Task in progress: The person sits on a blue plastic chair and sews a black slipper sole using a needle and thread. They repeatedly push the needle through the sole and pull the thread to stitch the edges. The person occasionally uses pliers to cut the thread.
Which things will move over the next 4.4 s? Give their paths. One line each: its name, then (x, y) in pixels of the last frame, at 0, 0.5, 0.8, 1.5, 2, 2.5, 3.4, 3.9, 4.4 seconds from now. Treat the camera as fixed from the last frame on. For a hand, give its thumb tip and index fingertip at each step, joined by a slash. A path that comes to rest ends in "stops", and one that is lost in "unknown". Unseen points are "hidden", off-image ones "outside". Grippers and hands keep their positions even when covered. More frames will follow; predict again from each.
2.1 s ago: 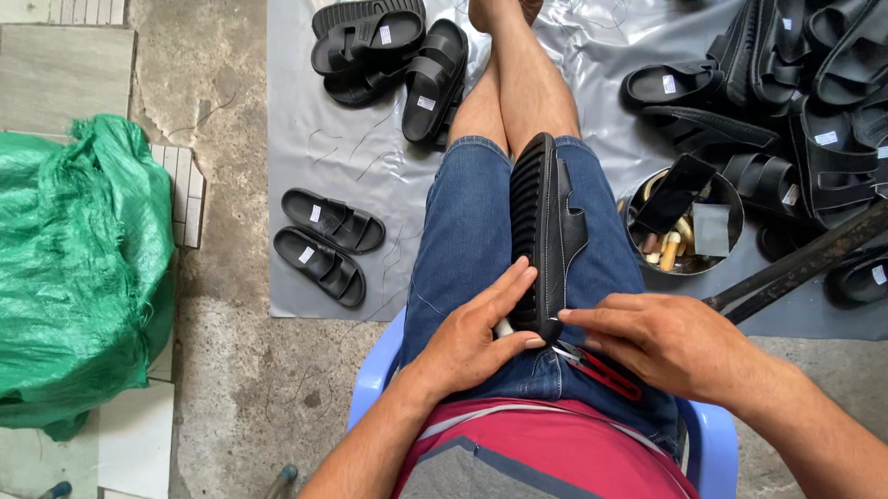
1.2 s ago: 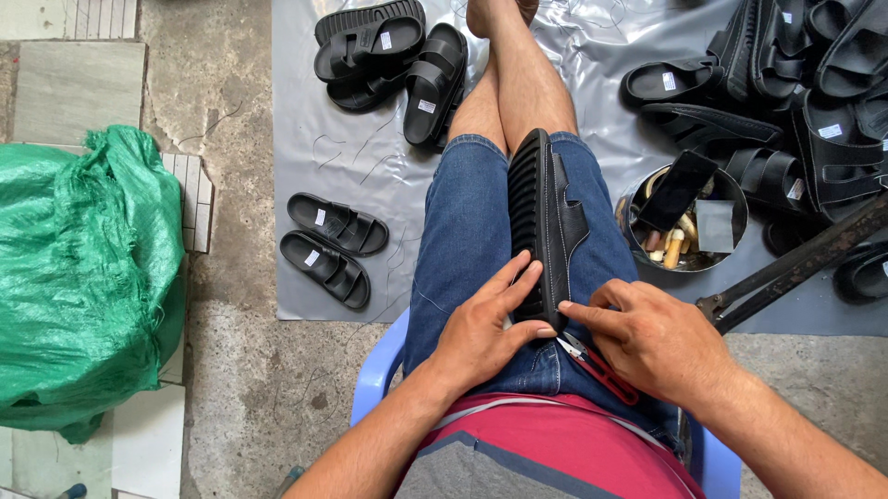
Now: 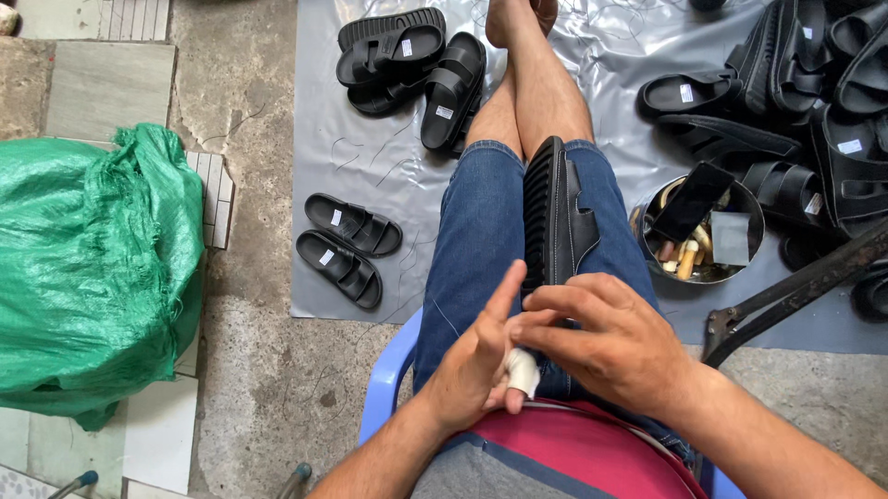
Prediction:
wooden-handled sewing needle (awl): hidden (592, 328) (571, 322) hidden hidden hidden (584, 310) (564, 314) hidden
thin white thread: hidden (566, 314) (550, 315) (798, 211) (404, 333) (561, 152) (550, 312) stops
left hand: (480, 324)/(516, 267) (531, 361)/(537, 356) (526, 317)/(536, 310) (524, 336)/(551, 295) (245, 353)/(249, 340) (567, 339)/(543, 255) (546, 343)/(542, 269) stops
right hand: (545, 336)/(519, 329) (594, 296)/(584, 282) (571, 345)/(562, 312) (841, 165)/outside (616, 327)/(609, 316) (577, 131)/(586, 126) (585, 324)/(579, 296) (598, 336)/(557, 309) (601, 335)/(564, 310)

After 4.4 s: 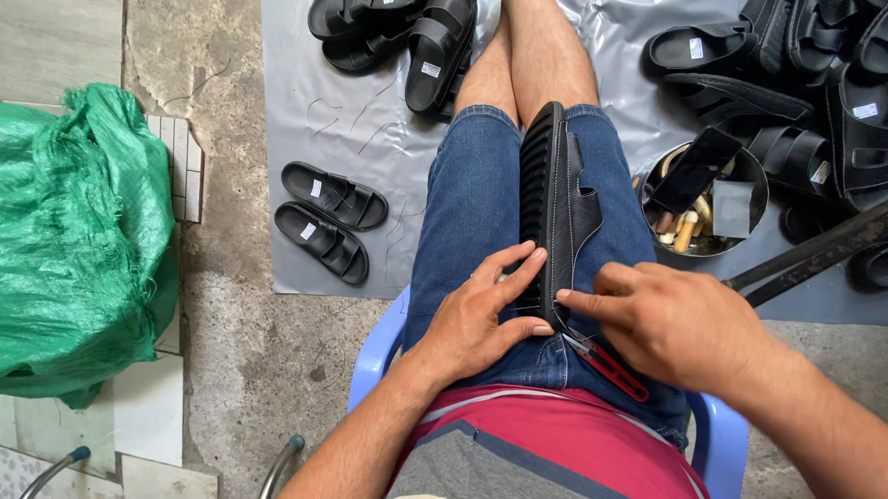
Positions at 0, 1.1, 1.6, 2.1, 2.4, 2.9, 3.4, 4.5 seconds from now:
wooden-handled sewing needle (awl): hidden (572, 302) (593, 295) (615, 287) (612, 309) hidden hidden (591, 318)
thin white thread: (561, 320) (525, 313) (565, 312) (603, 310) (568, 309) (543, 306) (551, 314) (557, 311)
left hand: (546, 330)/(541, 254) (473, 344)/(480, 345) (524, 318)/(548, 288) (579, 328)/(581, 288) (544, 315)/(550, 307) (533, 348)/(541, 340) (507, 331)/(525, 285) (511, 319)/(537, 281)
right hand: (601, 325)/(562, 297) (596, 320)/(569, 294) (580, 321)/(561, 295) (662, 317)/(612, 275) (576, 309)/(592, 333) outside (576, 337)/(575, 327) (573, 325)/(584, 324)

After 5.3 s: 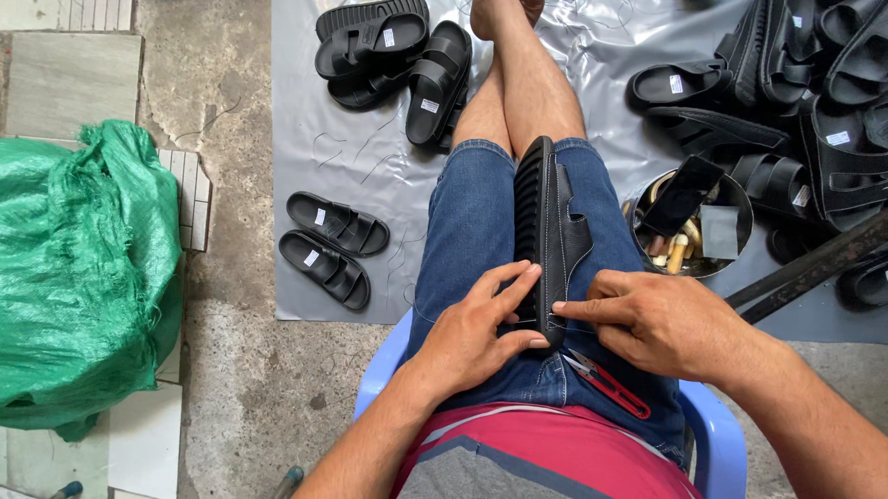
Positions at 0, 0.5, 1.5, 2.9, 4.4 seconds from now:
thin white thread: (544, 323) hidden hidden (555, 339) (525, 310)
left hand: (540, 341)/(538, 268) (543, 338)/(540, 268) (540, 344)/(548, 338) (544, 353)/(548, 347) (406, 269)/(391, 285)
right hand: (601, 324)/(555, 309) (588, 322)/(553, 306) (580, 328)/(555, 307) (567, 337)/(592, 342) (598, 321)/(560, 293)

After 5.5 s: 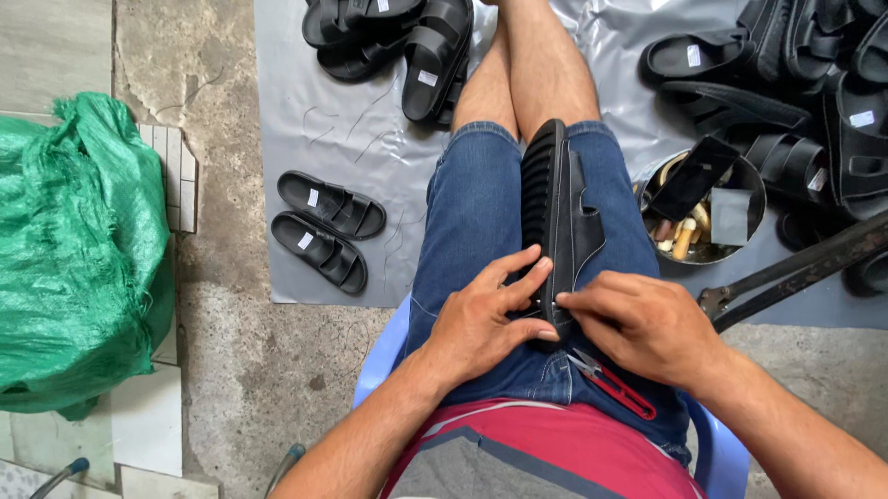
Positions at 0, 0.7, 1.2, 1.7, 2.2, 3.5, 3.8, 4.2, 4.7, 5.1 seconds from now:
black slipper with white stitching: (558, 229) (562, 241) (559, 248) (563, 248) (565, 248) (563, 251) (561, 248) (561, 248) (561, 246) (559, 241)
wooden-handled sewing needle (awl): (566, 306) (569, 322) (594, 322) (620, 321) (599, 332) (603, 335) (583, 310) (576, 312) (575, 312) (568, 309)
thin white thread: hidden hidden (580, 309) (581, 306) (564, 328) (561, 340) (482, 297) (476, 299) (476, 299) (490, 310)
left hand: (552, 331)/(547, 258) (542, 350)/(552, 348) (531, 331)/(565, 294) (564, 327)/(570, 319) (551, 354)/(557, 345) (523, 340)/(550, 297) (408, 276)/(401, 267) (357, 250)/(316, 222) (552, 346)/(550, 263) (554, 339)/(551, 256)
right hand: (578, 316)/(562, 307) (586, 339)/(562, 313) (665, 341)/(617, 287) (587, 337)/(577, 270) (579, 341)/(582, 341) (584, 330)/(573, 322) (614, 335)/(575, 300) (612, 325)/(563, 305) (608, 330)/(565, 306) (595, 326)/(566, 310)

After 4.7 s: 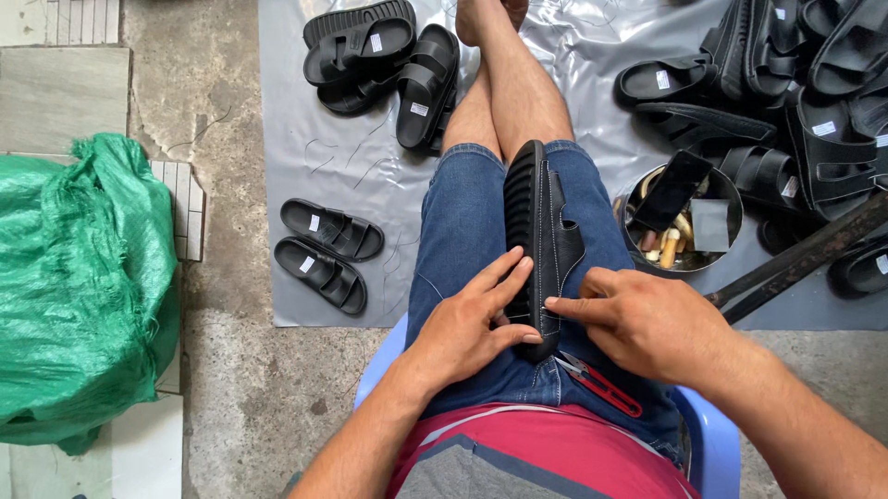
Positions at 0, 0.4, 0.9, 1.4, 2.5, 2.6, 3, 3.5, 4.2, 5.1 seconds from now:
wooden-handled sewing needle (awl): (556, 309) (551, 307) (549, 306) (550, 308) (601, 310) (629, 321) (566, 323) (671, 252) (585, 310) (556, 300)
thin white thread: (527, 316) (525, 320) (520, 327) (515, 335) (579, 319) (581, 314) (548, 340) (579, 303) (553, 320) (542, 311)
left hand: (536, 341)/(531, 264) (538, 334)/(530, 257) (536, 334)/(527, 258) (499, 371)/(501, 372) (553, 323)/(557, 311) (546, 315)/(551, 311) (538, 349)/(540, 337) (500, 334)/(503, 283) (535, 356)/(512, 278) (531, 331)/(524, 255)
right hand: (587, 324)/(547, 304) (576, 322)/(549, 307) (563, 315)/(547, 306) (560, 323)/(540, 299) (633, 330)/(589, 289) (593, 347)/(591, 254) (555, 338)/(585, 337) (639, 295)/(621, 254) (563, 311)/(561, 305) (590, 310)/(543, 296)

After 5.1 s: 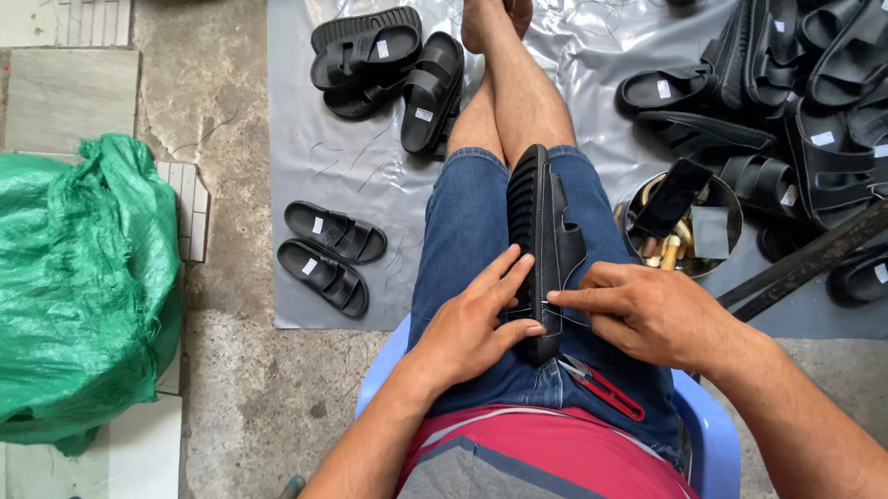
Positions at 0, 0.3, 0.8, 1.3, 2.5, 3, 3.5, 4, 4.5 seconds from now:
black slipper with white stitching: (542, 252) (542, 251) (542, 244) (541, 242) (531, 294) (516, 304) (531, 289) (535, 301) (538, 288)
wooden-handled sewing needle (awl): (561, 304) (560, 303) (555, 304) (550, 298) (533, 344) (526, 344) (566, 346) (611, 347) (590, 390)
thin white thread: (538, 310) (538, 310) hidden hidden (468, 473) (479, 436) (530, 419) (581, 402) (580, 425)
left hand: (536, 333)/(530, 258) (534, 330)/(530, 259) (538, 331)/(534, 257) (543, 325)/(534, 249) (434, 450)/(435, 440) (483, 374)/(486, 365) (508, 356)/(546, 314) (503, 390)/(507, 333) (544, 380)/(549, 373)
right hand: (594, 314)/(548, 299) (593, 311)/(548, 299) (577, 317)/(548, 298) (560, 308)/(551, 302) (544, 362)/(529, 340) (541, 363)/(527, 345) (580, 375)/(541, 334) (639, 378)/(598, 336) (562, 398)/(593, 418)

